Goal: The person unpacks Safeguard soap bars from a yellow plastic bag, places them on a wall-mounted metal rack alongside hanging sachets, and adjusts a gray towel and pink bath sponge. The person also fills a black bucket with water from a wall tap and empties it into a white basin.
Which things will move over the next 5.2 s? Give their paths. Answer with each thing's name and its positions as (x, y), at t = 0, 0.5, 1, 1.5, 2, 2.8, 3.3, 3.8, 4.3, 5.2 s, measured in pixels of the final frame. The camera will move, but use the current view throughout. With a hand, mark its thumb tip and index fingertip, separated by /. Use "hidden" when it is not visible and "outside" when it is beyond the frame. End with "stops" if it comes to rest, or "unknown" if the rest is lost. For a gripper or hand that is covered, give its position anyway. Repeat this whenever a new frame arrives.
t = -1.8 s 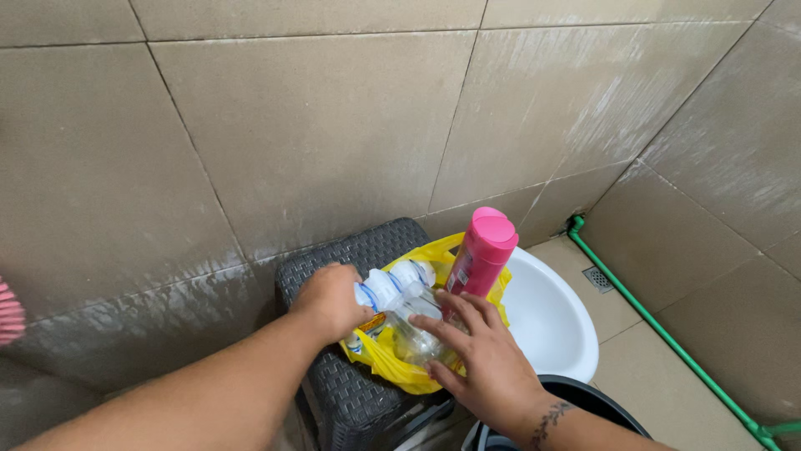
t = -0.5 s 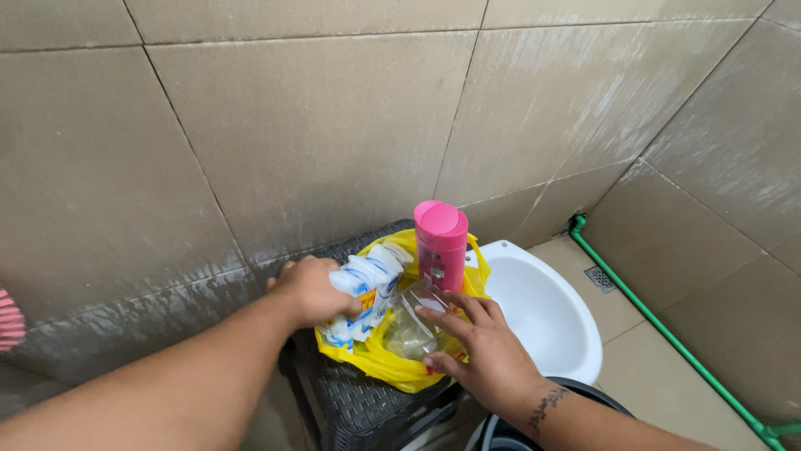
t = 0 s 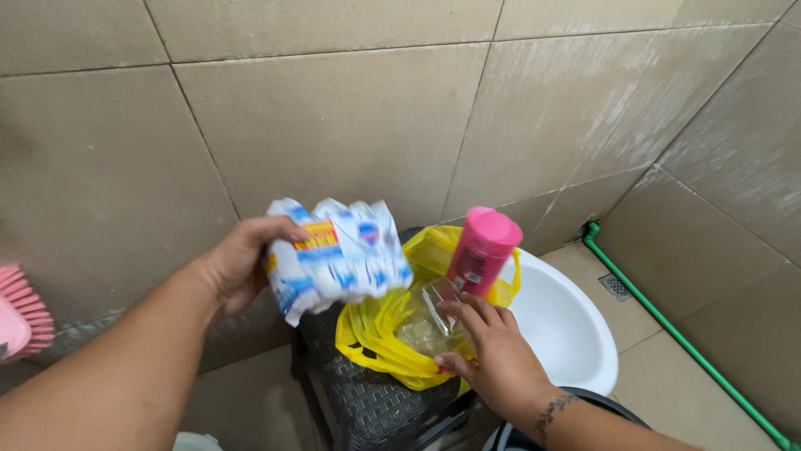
strip of Safeguard soap packs: (338, 254) (289, 220) (294, 224) (310, 227) (298, 192) outside hidden hidden hidden hidden
promo wrapper band with FREE label: (328, 238) (273, 201) (279, 206) (286, 206) (276, 139) outside hidden hidden hidden hidden
left hand: (299, 233)/(321, 234) (232, 207)/(270, 201) (240, 213)/(273, 209) (239, 206)/(289, 206) (183, 107)/(274, 150) unknown
right hand: (441, 364)/(440, 305) (417, 337)/(423, 283) (436, 336)/(444, 305) (440, 236)/(411, 259) (368, 107)/(302, 167) outside/(97, 63) unknown

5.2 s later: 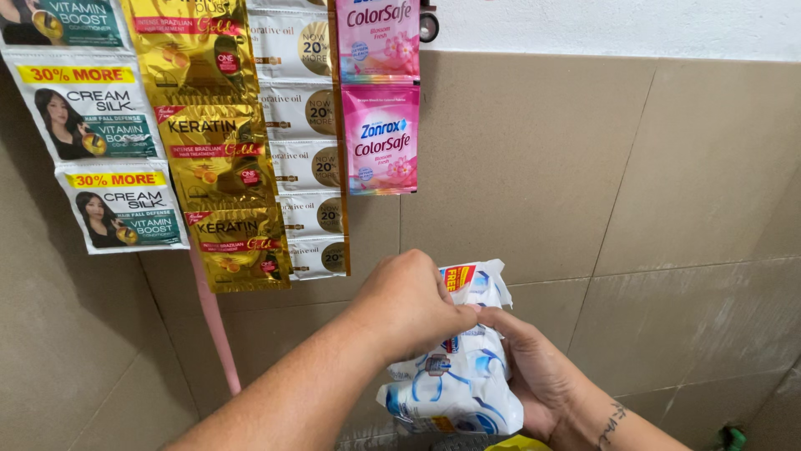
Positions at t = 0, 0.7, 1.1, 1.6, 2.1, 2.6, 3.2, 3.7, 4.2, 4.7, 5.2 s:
strip of Safeguard soap packs: (457, 370) (483, 344) (474, 331) (489, 315) (500, 328) (501, 314) (457, 313) (459, 327) stops
single Safeguard soap pack: hidden hidden hidden hidden hidden hidden (480, 431) (476, 450) outside (492, 448) (495, 439)
promo wrapper band with FREE label: (461, 286) (470, 270) (480, 273) (505, 237) (535, 224) (539, 375) (558, 332) (555, 357) (567, 403) (564, 397) (551, 422)
left hand: (472, 321)/(436, 324) (466, 305)/(452, 294) (415, 266)/(414, 289) (433, 250)/(436, 265) (501, 282)/(442, 291) (508, 252)/(490, 244) (435, 248)/(473, 276) (441, 264)/(478, 289) (438, 276)/(467, 295) stops
right hand: (476, 308)/(442, 323) (474, 294)/(443, 307) (481, 300)/(451, 304) (500, 295)/(467, 287) (507, 319)/(493, 294) (531, 270)/(492, 258) (590, 296)/(566, 285) (572, 325)/(573, 345) (585, 354)/(573, 342) (571, 357)/(536, 324) (549, 410)/(542, 397)

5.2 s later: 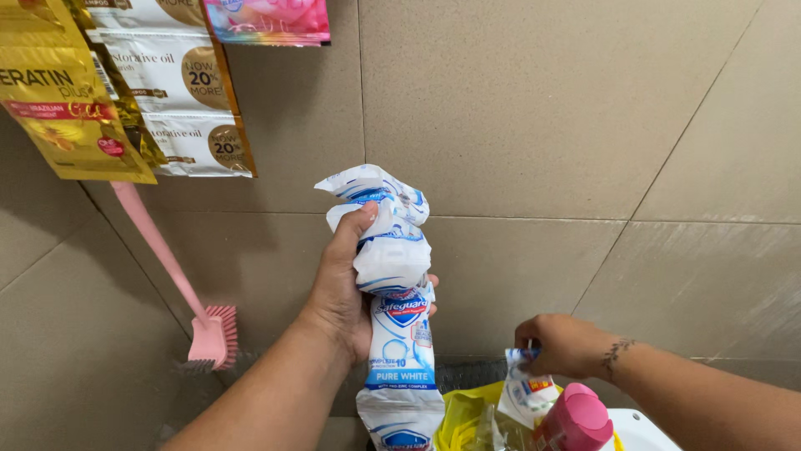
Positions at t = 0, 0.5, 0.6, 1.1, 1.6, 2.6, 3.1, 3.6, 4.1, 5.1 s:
strip of Safeguard soap packs: (393, 276) (397, 279) (397, 277) (397, 278) (394, 280) (456, 318) (476, 359) (507, 306) (499, 316) (448, 374)
single Safeguard soap pack: (402, 428) (406, 422) (406, 420) (402, 412) (399, 409) outside outside (576, 440) (586, 413) outside
promo wrapper band with FREE label: (528, 388) (514, 396) (511, 399) (549, 393) (529, 398) hidden hidden (496, 376) stops
left hand: (368, 206)/(417, 232) (374, 207)/(417, 234) (373, 207)/(416, 233) (373, 209)/(416, 236) (373, 212)/(415, 239) (435, 244)/(450, 247) (465, 290)/(465, 271) (412, 192)/(499, 202) (433, 226)/(519, 252) (455, 313)/(470, 330)
right hand: (529, 375)/(527, 357) (542, 404)/(543, 403) (539, 405)/(541, 403) (526, 400)/(533, 397) (531, 391)/(525, 391) (532, 427)/(501, 409) (565, 384)/(538, 399) (623, 357)/(581, 352) (618, 353)/(601, 361) outside/(452, 450)

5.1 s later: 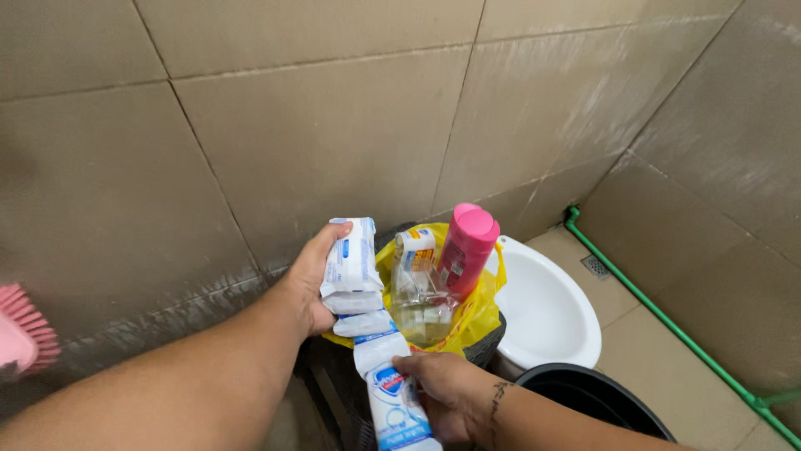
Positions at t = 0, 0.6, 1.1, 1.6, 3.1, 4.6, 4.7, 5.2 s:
strip of Safeguard soap packs: (357, 294) (380, 304) (376, 307) (361, 301) (354, 309) (369, 312) (369, 308) (346, 318)
single Safeguard soap pack: (397, 401) (396, 410) (402, 413) (408, 408) (397, 407) (413, 414) (415, 409) (416, 429)
left hand: (346, 226)/(366, 240) (380, 274)/(374, 275) (354, 287)/(320, 268) (389, 334)/(389, 327) (399, 345)/(394, 372) (401, 351)/(411, 360) (401, 348)/(413, 355) (368, 360)/(370, 373)
right hand: (395, 361)/(382, 368) (399, 384)/(387, 393) (406, 368)/(395, 388) (403, 355)/(395, 365) (392, 357)/(388, 375) (394, 368)/(397, 374) (391, 365)/(394, 369) (397, 382)/(397, 391)

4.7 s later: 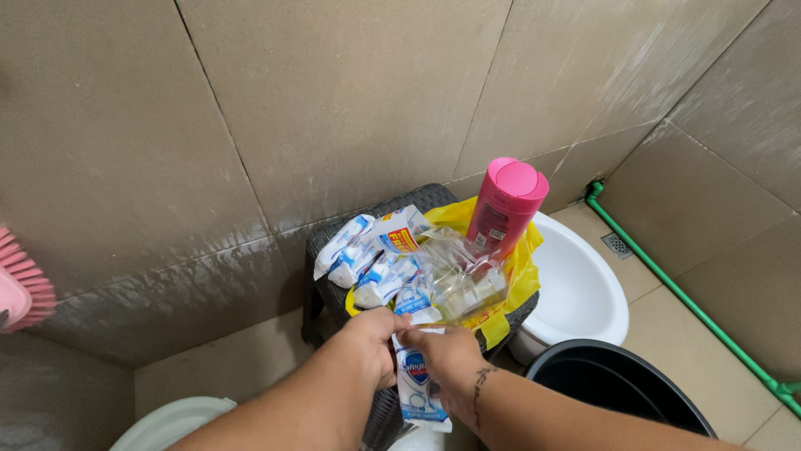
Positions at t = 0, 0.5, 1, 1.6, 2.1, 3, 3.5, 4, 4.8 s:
strip of Safeguard soap packs: (379, 273) (352, 284) (352, 284) hidden hidden hidden hidden hidden hidden
single Safeguard soap pack: (422, 380) (424, 403) (372, 328) hidden hidden hidden hidden hidden hidden
left hand: (408, 316)/(420, 323) (372, 327)/(374, 340) (286, 299)/(292, 322) unknown
right hand: (398, 335)/(401, 338) (405, 353)/(404, 362) (387, 251)/(379, 268) unknown

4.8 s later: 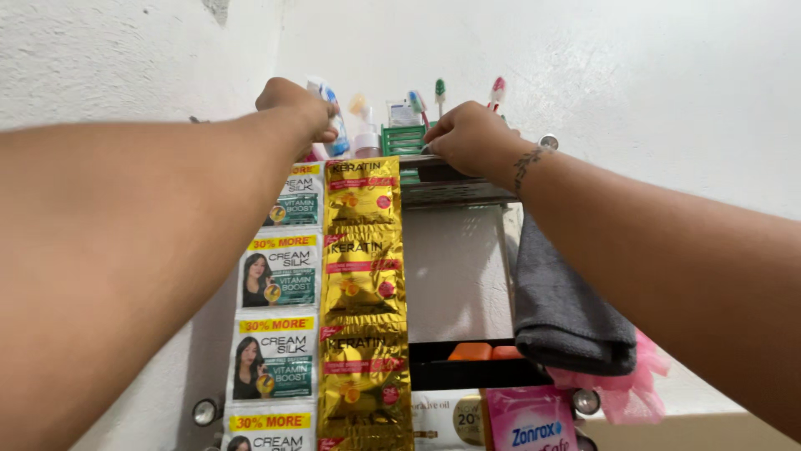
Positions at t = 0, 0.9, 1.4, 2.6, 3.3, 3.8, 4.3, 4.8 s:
dark gray scrubbing pad: hidden (454, 143) (432, 101) (322, 105) (224, 83) (258, 117) stops
bunch of pink and orange packets: (276, 140) (276, 140) (276, 140) (276, 140) (276, 140) (299, 134) (298, 134) (305, 114)
left hand: (337, 105)/(325, 117) (356, 129)/(334, 116) (386, 118)/(363, 122) (325, 98)/(307, 113) (243, 109)/(235, 111) (285, 145)/(260, 134) (287, 151)/(247, 117) (277, 142)/(267, 123)
right hand: (432, 146)/(429, 142) (483, 144)/(496, 149) (471, 86)/(476, 93) (393, 117)/(401, 132) (329, 159)/(334, 153) (321, 167)/(352, 182) (324, 164)/(341, 134) (301, 156)/(305, 149)

